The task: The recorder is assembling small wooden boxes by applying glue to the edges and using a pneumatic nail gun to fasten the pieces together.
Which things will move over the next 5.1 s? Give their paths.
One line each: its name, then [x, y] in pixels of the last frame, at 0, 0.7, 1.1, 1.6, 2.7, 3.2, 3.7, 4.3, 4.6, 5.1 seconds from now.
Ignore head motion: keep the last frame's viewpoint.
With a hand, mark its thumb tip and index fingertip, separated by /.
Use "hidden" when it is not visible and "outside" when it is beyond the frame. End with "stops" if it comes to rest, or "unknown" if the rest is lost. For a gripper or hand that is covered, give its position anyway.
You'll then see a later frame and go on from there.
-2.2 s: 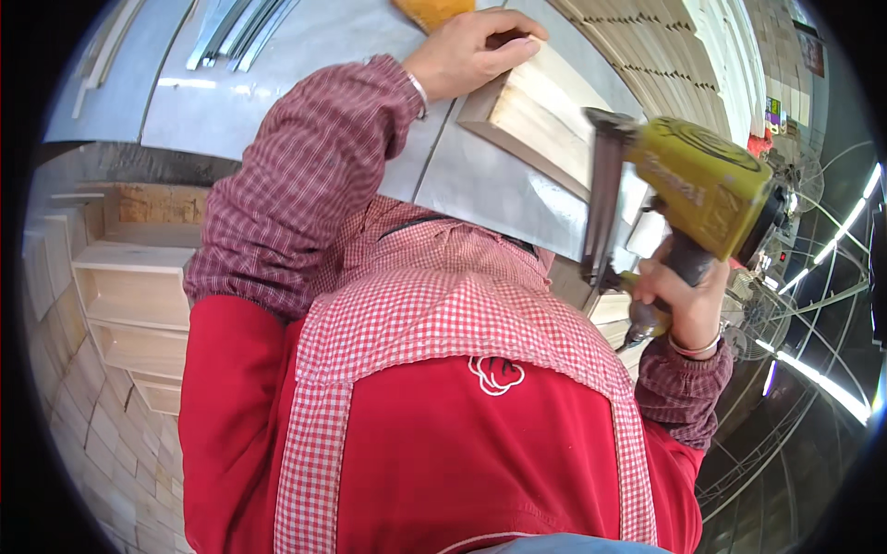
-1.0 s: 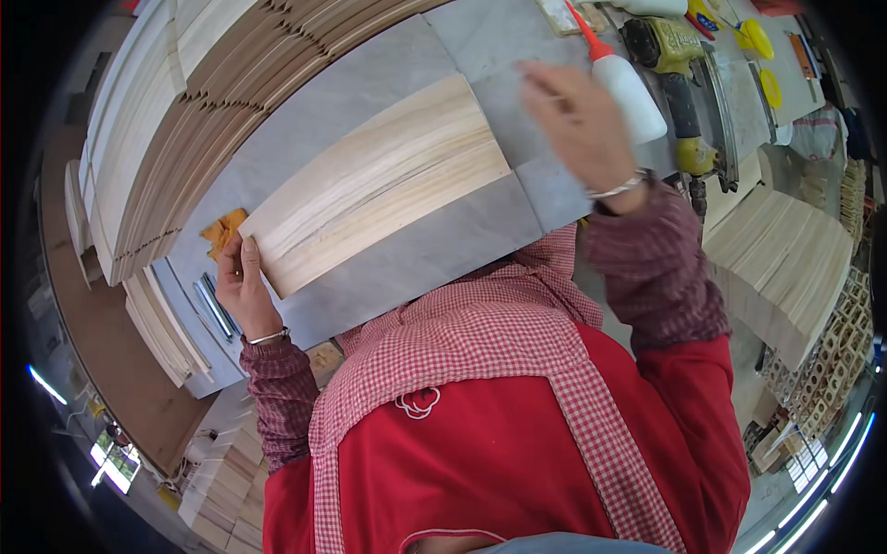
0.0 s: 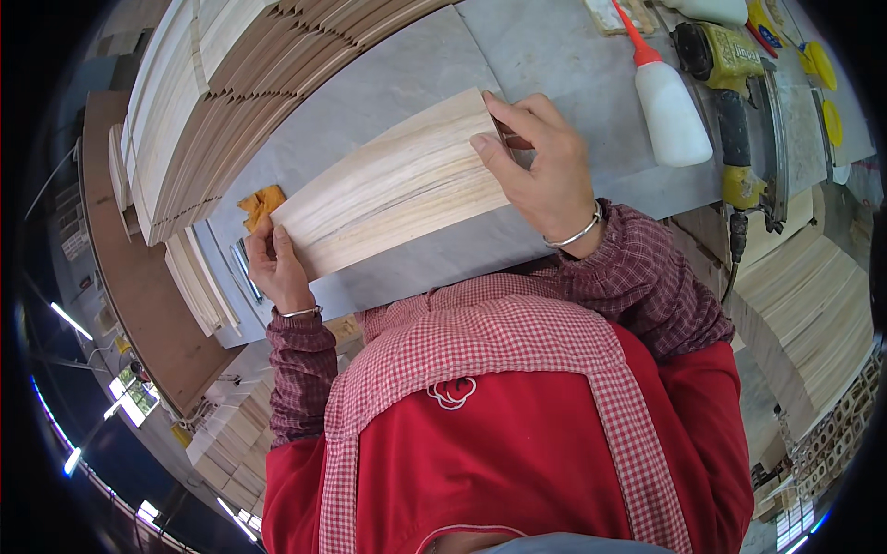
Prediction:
light wooden box: [391, 183] [382, 203] [377, 205] [371, 206] [397, 218] [411, 208] [414, 209] stops
yellow pneumatic nail gun: [733, 104] [733, 104] [733, 104] [733, 104] [733, 104] [729, 107] [725, 154] [656, 205] [651, 206] [651, 197]
left hand: [279, 227]/[272, 218] [268, 237]/[260, 228] [269, 236]/[263, 230] [269, 235]/[261, 227] [440, 259]/[392, 177] [450, 241]/[409, 168] [451, 233]/[420, 164] [462, 234]/[438, 162] stops
right hand: [485, 142]/[488, 104] [469, 172]/[472, 133] [464, 171]/[470, 133] [445, 178]/[454, 136] [482, 182]/[487, 146] [729, 152]/[752, 136] [713, 197]/[720, 186] [659, 260]/[646, 233] [656, 259]/[640, 235] [653, 256]/[650, 224]

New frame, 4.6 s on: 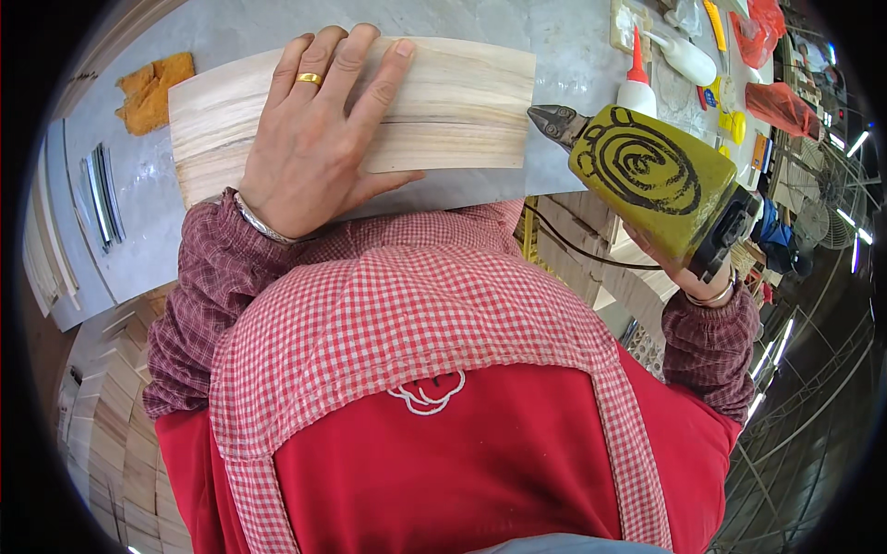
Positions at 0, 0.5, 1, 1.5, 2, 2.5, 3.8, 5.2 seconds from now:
light wooden box: [363, 116] [359, 113] [370, 118] [364, 121] [358, 120] [332, 138] [421, 114] [313, 94]
yellow pneumatic nail gun: [649, 180] [651, 171] [672, 150] [666, 157] [644, 127] [607, 68] [579, 0] [756, 119]
left hand: [406, 163]/[420, 46] [406, 163]/[423, 42] [427, 172]/[449, 51] [428, 162]/[440, 62] [455, 158]/[449, 78] [410, 126]/[402, 97] [440, 208]/[456, 178] [167, 174]/[129, 153]
right hand: [637, 238]/[630, 208] [637, 234]/[642, 199] [643, 208]/[647, 167] [636, 209]/[643, 184] [602, 210]/[615, 166] [594, 185]/[586, 123] [588, 130]/[603, 95] [746, 154]/[748, 154]

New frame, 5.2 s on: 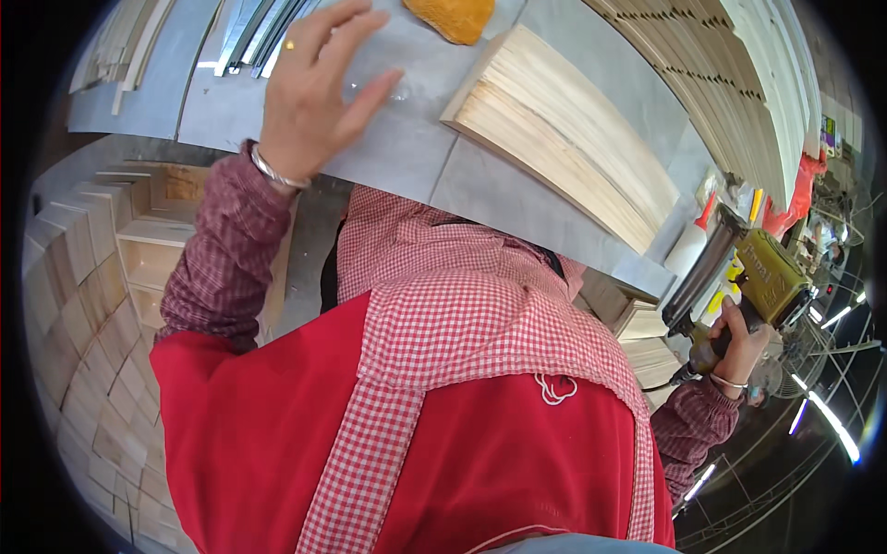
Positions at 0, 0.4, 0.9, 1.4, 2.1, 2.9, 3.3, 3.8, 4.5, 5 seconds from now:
light wooden box: [561, 138] [561, 138] [605, 153] [596, 295] [238, 450] [243, 396] [240, 402] [200, 374] stops
yellow pneumatic nail gun: [748, 284] [760, 284] [749, 242] hidden hidden hidden hidden hidden [751, 262] [751, 262]
left hand: [398, 63]/[396, 16] outside [511, 172]/[605, 111] [499, 376]/[425, 246] [250, 415]/[242, 405] [252, 364]/[248, 358] [253, 364]/[248, 358] [217, 359]/[219, 354] unknown
right hand: [732, 299]/[733, 300] [745, 285]/[743, 296] [727, 247]/[747, 251] [659, 251]/[670, 197] [338, 384]/[316, 355] [403, 327]/[398, 296] [430, 324]/[427, 293] [484, 290]/[482, 255] [781, 220]/[774, 193] unknown

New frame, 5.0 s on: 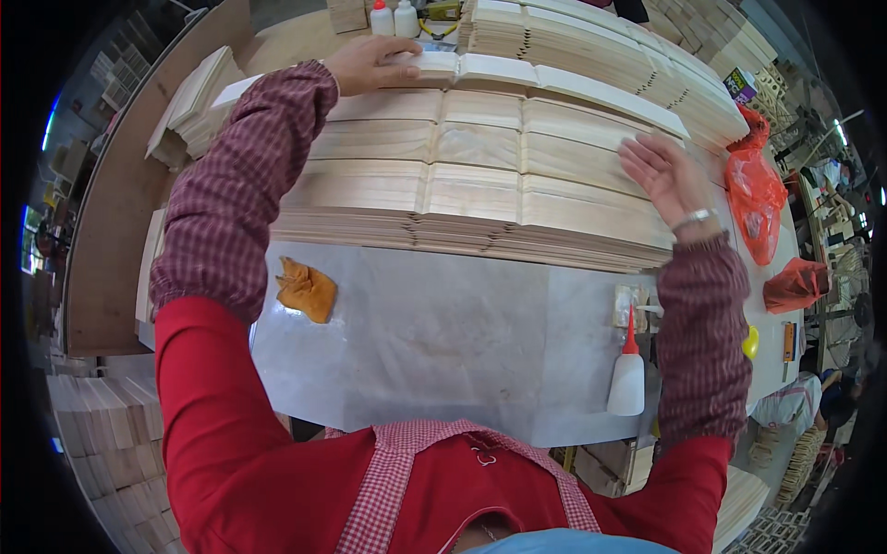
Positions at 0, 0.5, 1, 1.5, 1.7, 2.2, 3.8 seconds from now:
long grooved wooden strip: [492, 69] [449, 185] [419, 324] [433, 383] [437, 386] [437, 397] [379, 399]
left hand: [412, 71]/[415, 50] [390, 221]/[385, 185] [209, 289]/[229, 278] [259, 336]/[262, 331] [256, 337]/[258, 334] [252, 343]/[256, 340] [329, 396]/[315, 358]
right hand: [654, 135]/[637, 135] [647, 178]/[639, 180] [678, 383]/[674, 365] [608, 383]/[610, 371] [604, 376]/[608, 365] [597, 384]/[611, 370] [406, 423]/[389, 384]

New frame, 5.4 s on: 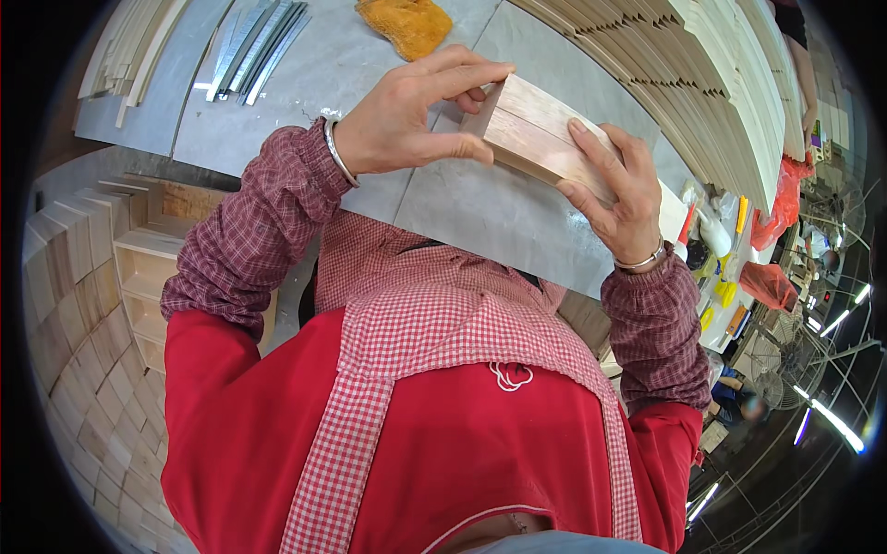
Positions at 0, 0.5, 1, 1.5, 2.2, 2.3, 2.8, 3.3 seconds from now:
long grooved wooden strip: [568, 145] [580, 147] [558, 150] [539, 157] [564, 149] [564, 146] [581, 158] [569, 159]
left hand: [489, 154]/[518, 80] [502, 156]/[534, 79] [482, 162]/[512, 84] [490, 173]/[504, 108] [500, 100]/[500, 84] [497, 97]/[497, 82] [494, 94]/[493, 83] [470, 106]/[467, 96]

